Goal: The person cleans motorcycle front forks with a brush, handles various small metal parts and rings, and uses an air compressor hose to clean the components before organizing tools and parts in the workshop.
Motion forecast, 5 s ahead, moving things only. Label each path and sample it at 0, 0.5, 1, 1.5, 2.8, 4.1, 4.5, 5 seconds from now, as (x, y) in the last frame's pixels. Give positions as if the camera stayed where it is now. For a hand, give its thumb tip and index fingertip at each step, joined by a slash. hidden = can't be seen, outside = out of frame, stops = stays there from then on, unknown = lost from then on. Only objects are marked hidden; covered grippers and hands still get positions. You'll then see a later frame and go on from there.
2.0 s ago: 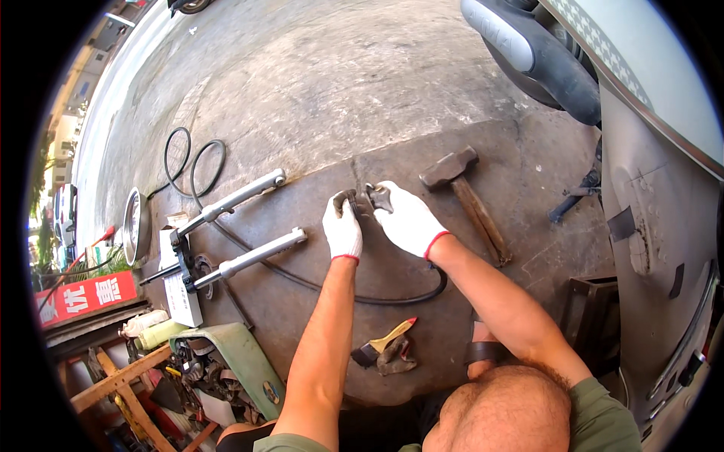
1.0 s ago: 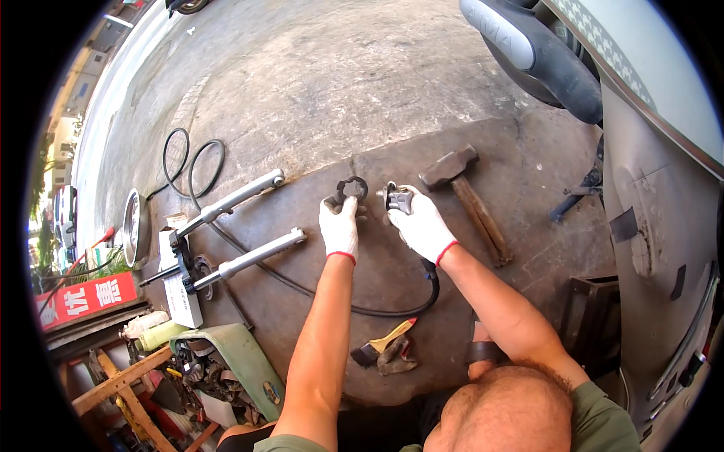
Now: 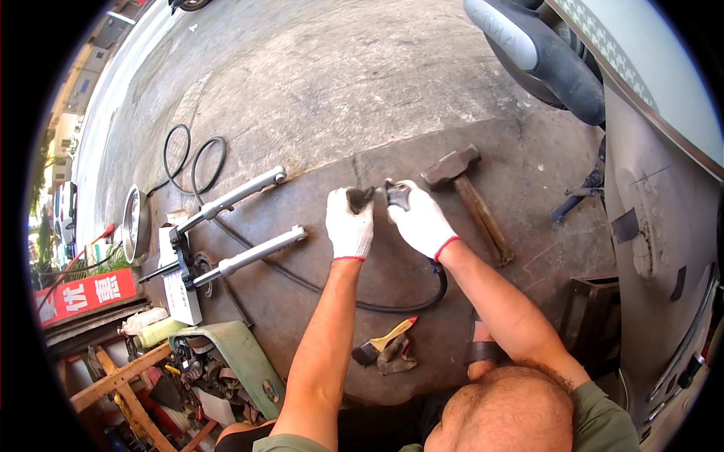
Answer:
black metal ring: (359, 199) (347, 197) (351, 207) (359, 195) (320, 194) (244, 357) (224, 351) (204, 324)
silver air spray gun: (397, 197) (391, 206) (381, 223) (405, 212) (458, 164) (348, 421) (335, 407) (284, 315)
long black air hose: (277, 267) (275, 272) (279, 266) (280, 279) (307, 281) (296, 305) (283, 290) (281, 266)
left hand: (366, 202)/(358, 196) (342, 194)/(348, 194) (348, 198)/(362, 192) (358, 189)/(364, 187) (323, 197)/(322, 191) (245, 352)/(243, 345) (222, 348)/(220, 338) (203, 323)/(202, 314)
right hand: (387, 219)/(384, 207) (387, 223)/(380, 212) (381, 238)/(373, 228) (400, 229)/(394, 215) (436, 177)/(431, 161) (356, 422)/(349, 408) (343, 409)/(332, 392) (292, 323)/(290, 307)

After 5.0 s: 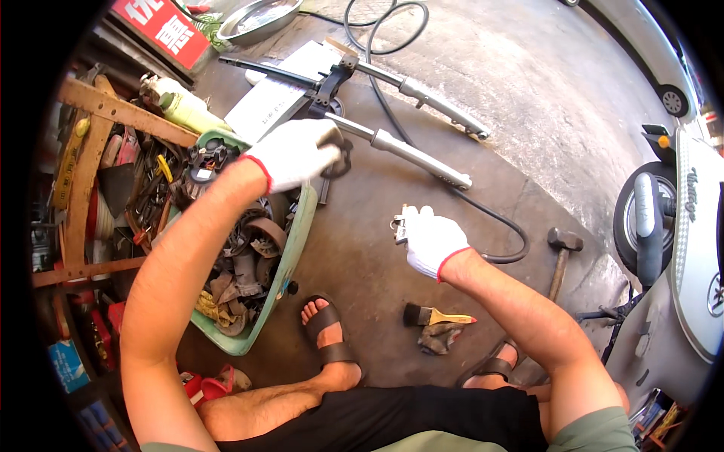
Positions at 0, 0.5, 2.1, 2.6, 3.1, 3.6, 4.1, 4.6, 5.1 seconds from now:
black metal ring: (337, 159) (345, 250) stops
silver air spray gun: (402, 227) (388, 222) (411, 255) (419, 226) (421, 210) (438, 206) (432, 204) (428, 205) (380, 254)
long black air hose: (455, 192) (457, 198) (470, 201) (481, 208) (490, 209) (416, 128) (413, 125) (409, 125) (462, 188)
yellow-handled paintbrush: (436, 316) (436, 316) (436, 316) (436, 316) (457, 320) (449, 299) (223, 166) (171, 212) (345, 170)
dirty gray rag: (439, 338) (439, 338) (439, 338) (439, 338) (442, 342) (442, 317) (246, 180) (246, 188) (246, 188)
left hand: (335, 156)/(329, 147) (341, 247)/(341, 239) (339, 242)/(340, 227) (365, 254)/(367, 244) (439, 330)/(446, 317) (434, 312)/(434, 297) (250, 194)/(240, 172) (178, 194)/(182, 184) (353, 170)/(343, 149)
right hand: (409, 241)/(412, 226) (393, 239)/(401, 215) (423, 260)/(424, 251) (432, 233)/(431, 223) (435, 223)/(433, 212) (444, 223)/(445, 198) (440, 219)/(439, 197) (433, 216)/(433, 199) (396, 273)/(391, 233)

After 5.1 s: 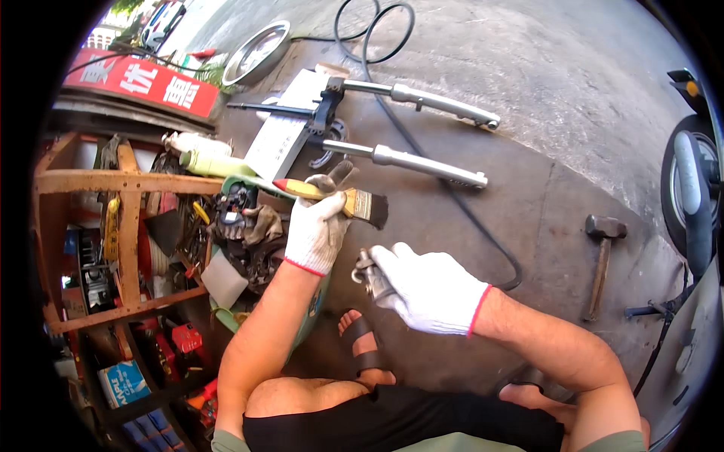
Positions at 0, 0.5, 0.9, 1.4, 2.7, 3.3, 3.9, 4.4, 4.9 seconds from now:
silver air spray gun: (373, 277) (383, 262) (402, 316) (431, 272) (370, 447) (466, 391) (572, 370) (552, 323) (513, 276)
long black air hose: (455, 197) (438, 194) (438, 215) (439, 222) (465, 328) (542, 302) (563, 245) (530, 219) (443, 202)
yellow-handled paintbrush: (337, 199) (349, 197) (355, 229) (353, 260) (296, 450) (287, 440) (309, 449) outside outside
left hand: (343, 199)/(328, 182) (360, 189)/(351, 185) (362, 223)/(357, 214) (357, 252)/(357, 245) (306, 444)/(304, 438) (293, 433)/(290, 426) (313, 440)/(308, 432) (334, 447)/(329, 439) (332, 446)/(327, 441)
right hand: (390, 294)/(384, 255) (400, 278)/(387, 245) (419, 320)/(416, 306) (438, 283)/(428, 250) (360, 448)/(365, 443) (474, 392)/(480, 390) (578, 368)/(579, 368) (562, 331)/(563, 313) (515, 289)/(528, 277)

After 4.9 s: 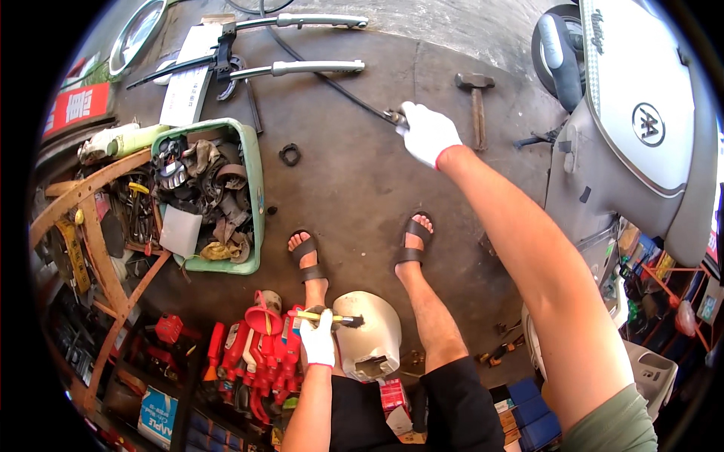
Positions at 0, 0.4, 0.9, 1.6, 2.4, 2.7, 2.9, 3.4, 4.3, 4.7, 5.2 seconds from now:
silver air spray gun: (397, 119) (385, 173) (365, 190) (367, 254) (332, 242) (331, 224) (313, 225) (302, 231) (367, 123) (345, 116) (339, 122)
long black air hose: (334, 85) (321, 99) (330, 122) (344, 147) (371, 85) (342, 87) (317, 86) (278, 83) (268, 83) (256, 120) (257, 117)
yellow-handled paintbrush: (327, 318) (322, 311) (325, 277) (302, 185) stops
left hand: (327, 311)/(322, 310) (322, 311)/(316, 303) (328, 269)/(327, 268) (356, 228)/(370, 237) (303, 216)/(312, 219) (299, 192)/(306, 196) (277, 200)/(285, 205) (267, 231)/(268, 227) (319, 97)/(331, 110) (306, 85)/(305, 93) (312, 88)/(312, 95)
right hand: (401, 126)/(408, 117) (381, 182)/(388, 170) (363, 202)/(369, 191) (376, 245)/(370, 227) (376, 245)/(378, 229) (357, 217)/(370, 207) (333, 219)/(351, 207) (313, 119)/(323, 109) (325, 39)/(326, 41) (273, 16)/(278, 23) (264, 39)/(276, 45)

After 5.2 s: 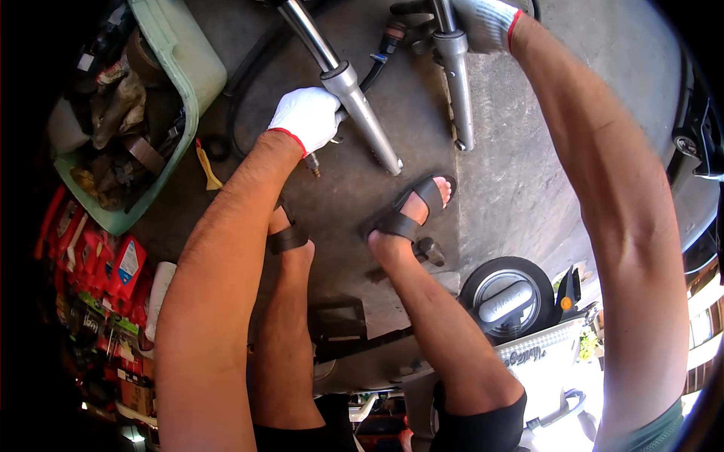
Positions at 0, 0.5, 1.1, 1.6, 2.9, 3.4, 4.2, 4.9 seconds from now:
silver air spray gun: (311, 159) (337, 161) (310, 179) (199, 204) (110, 342) hidden hidden hidden
long black air hose: (249, 73) (243, 79) (281, 63) (551, 74) (716, 167) hidden hidden hidden
left hand: (336, 114)/(327, 114) (347, 115)/(341, 116) (283, 138)/(278, 138) (187, 214)/(179, 218) (220, 445)/(208, 428) unknown
right hand: (404, 6)/(394, 30) outside/(403, 23) outside unknown

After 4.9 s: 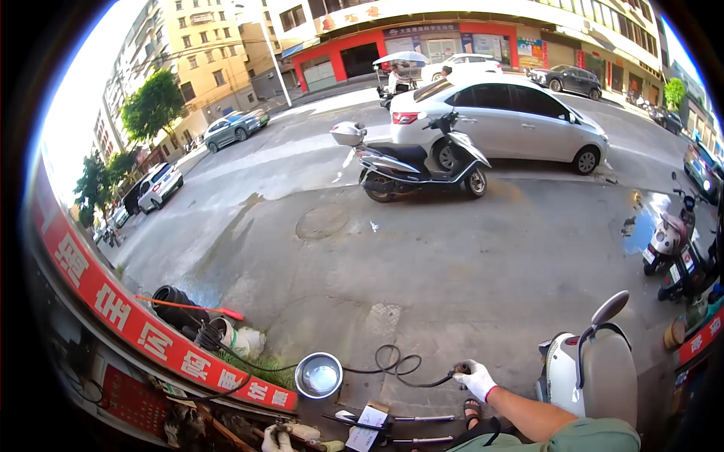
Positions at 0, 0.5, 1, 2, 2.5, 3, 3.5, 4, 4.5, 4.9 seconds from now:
long black air hose: (400, 376) (497, 314) (471, 336) (462, 346) (452, 346) (422, 355) (419, 338) (426, 293) (406, 257) (369, 248)
short reddish air nozzle tube: hidden hidden hidden (405, 400) (428, 414) (438, 411) (449, 361) (497, 312) (473, 268) (425, 240)
left hand: (282, 432)/(278, 426) (393, 415)/(390, 409) (384, 403)/(381, 398) (406, 406)/(401, 403) (427, 419)/(424, 416) (439, 416)/(432, 418) (455, 362)/(450, 362) (427, 390)/(422, 386) (385, 385)/(379, 385) (367, 329)/(350, 318)
right hand: (454, 376)/(456, 370) (533, 252)/(531, 246) (443, 360)/(433, 341) (433, 398)/(432, 390) (448, 414)/(446, 407) (448, 411)/(445, 406) (477, 322)/(466, 328) (474, 261)/(469, 269) (484, 223)/(478, 233) (465, 162)/(465, 172)

